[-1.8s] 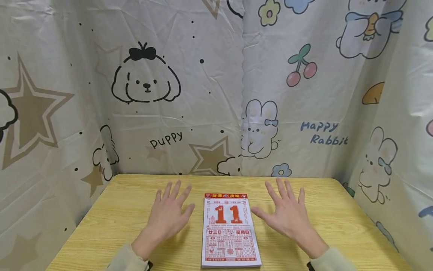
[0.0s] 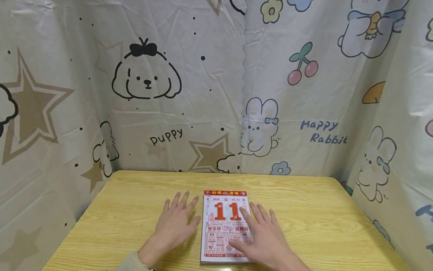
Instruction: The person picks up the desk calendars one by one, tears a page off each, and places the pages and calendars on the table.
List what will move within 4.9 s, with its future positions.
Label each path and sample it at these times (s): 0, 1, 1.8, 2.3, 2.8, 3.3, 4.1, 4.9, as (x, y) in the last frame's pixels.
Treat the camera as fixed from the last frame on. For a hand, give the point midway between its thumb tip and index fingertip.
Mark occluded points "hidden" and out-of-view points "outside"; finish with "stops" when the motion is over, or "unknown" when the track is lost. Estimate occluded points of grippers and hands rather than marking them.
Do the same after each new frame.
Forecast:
left hand: (199, 204) (201, 210) (204, 214) (205, 215) (204, 215) (205, 217) (207, 215) (209, 216)
right hand: (234, 220) (225, 233) (221, 240) (223, 241) (226, 238) (239, 231) (242, 229) (226, 225)

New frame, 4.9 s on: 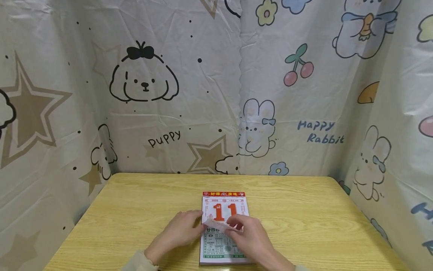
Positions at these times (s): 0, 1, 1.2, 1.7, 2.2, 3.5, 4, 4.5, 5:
calendar page with red 11: (225, 218) (226, 214) (226, 213) (229, 213) (232, 212) (238, 212) stops
right hand: (224, 225) (232, 221) (234, 220) (238, 215) (241, 214) (248, 211) stops

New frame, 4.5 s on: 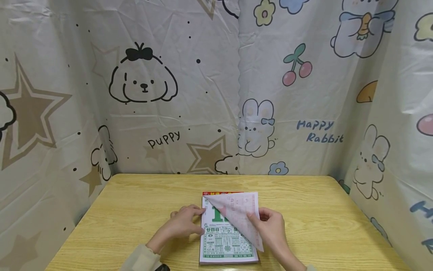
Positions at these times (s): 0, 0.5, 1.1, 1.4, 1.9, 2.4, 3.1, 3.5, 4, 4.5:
calendar page with red 11: (239, 212) (239, 212) (239, 212) (239, 213) (240, 214) (240, 214) (238, 204) (240, 200) (243, 205) (243, 210)
right hand: (248, 211) (248, 211) (249, 211) (250, 211) (251, 211) (252, 211) (246, 196) (247, 192) (249, 198) (252, 201)

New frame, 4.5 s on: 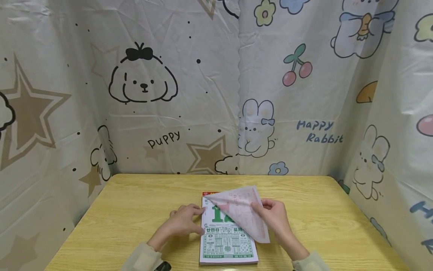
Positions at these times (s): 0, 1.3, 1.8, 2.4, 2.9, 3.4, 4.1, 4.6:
right hand: (252, 202) (253, 197) (253, 199) (255, 201) (257, 202) (257, 202) (251, 191) (254, 197)

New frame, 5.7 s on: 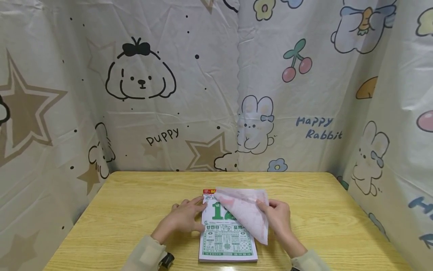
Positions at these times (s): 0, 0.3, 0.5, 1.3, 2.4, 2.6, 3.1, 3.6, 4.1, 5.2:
calendar page with red 11: (246, 211) (254, 208) (255, 207) (258, 205) (259, 204) (260, 204) (265, 201) (268, 200) (271, 199) (277, 198)
right hand: (259, 200) (269, 201) (270, 199) (274, 198) (277, 197) (277, 197) (282, 197) (285, 195) (289, 194) (296, 194)

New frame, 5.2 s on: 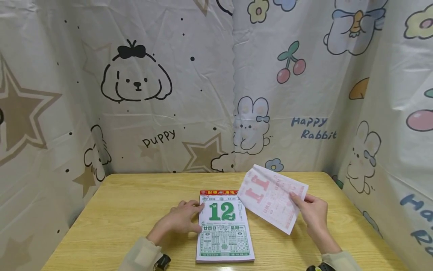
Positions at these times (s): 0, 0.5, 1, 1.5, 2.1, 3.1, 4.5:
calendar page with red 11: (273, 198) (276, 196) (277, 196) (281, 195) (291, 195) (285, 203) (280, 219)
right hand: (292, 193) (294, 191) (296, 191) (301, 191) (310, 190) (284, 214) (278, 243)

